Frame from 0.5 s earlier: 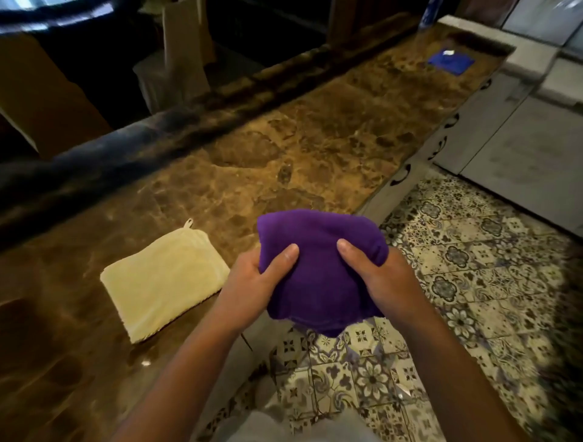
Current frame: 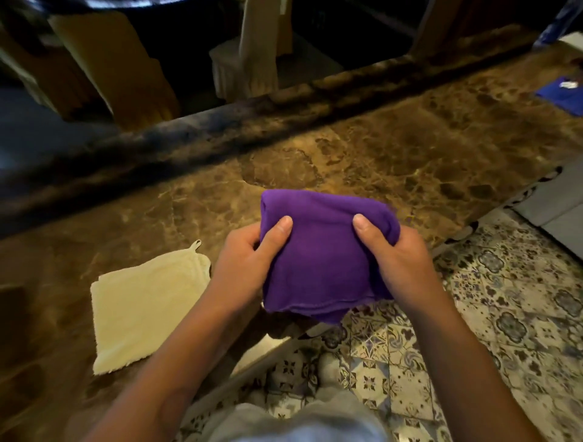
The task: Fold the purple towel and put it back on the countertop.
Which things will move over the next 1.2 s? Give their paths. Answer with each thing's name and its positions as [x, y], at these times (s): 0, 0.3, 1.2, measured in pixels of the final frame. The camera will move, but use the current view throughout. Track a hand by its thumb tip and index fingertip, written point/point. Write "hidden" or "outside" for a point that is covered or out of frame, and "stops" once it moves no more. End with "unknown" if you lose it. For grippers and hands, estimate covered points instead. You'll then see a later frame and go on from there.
purple towel: [325, 253] [299, 238] [272, 249]
left hand: [288, 221]/[292, 246] [259, 208]/[265, 245] [249, 241]/[228, 253]
right hand: [353, 218]/[344, 220] [314, 219]/[309, 228] [282, 226]/[298, 228]

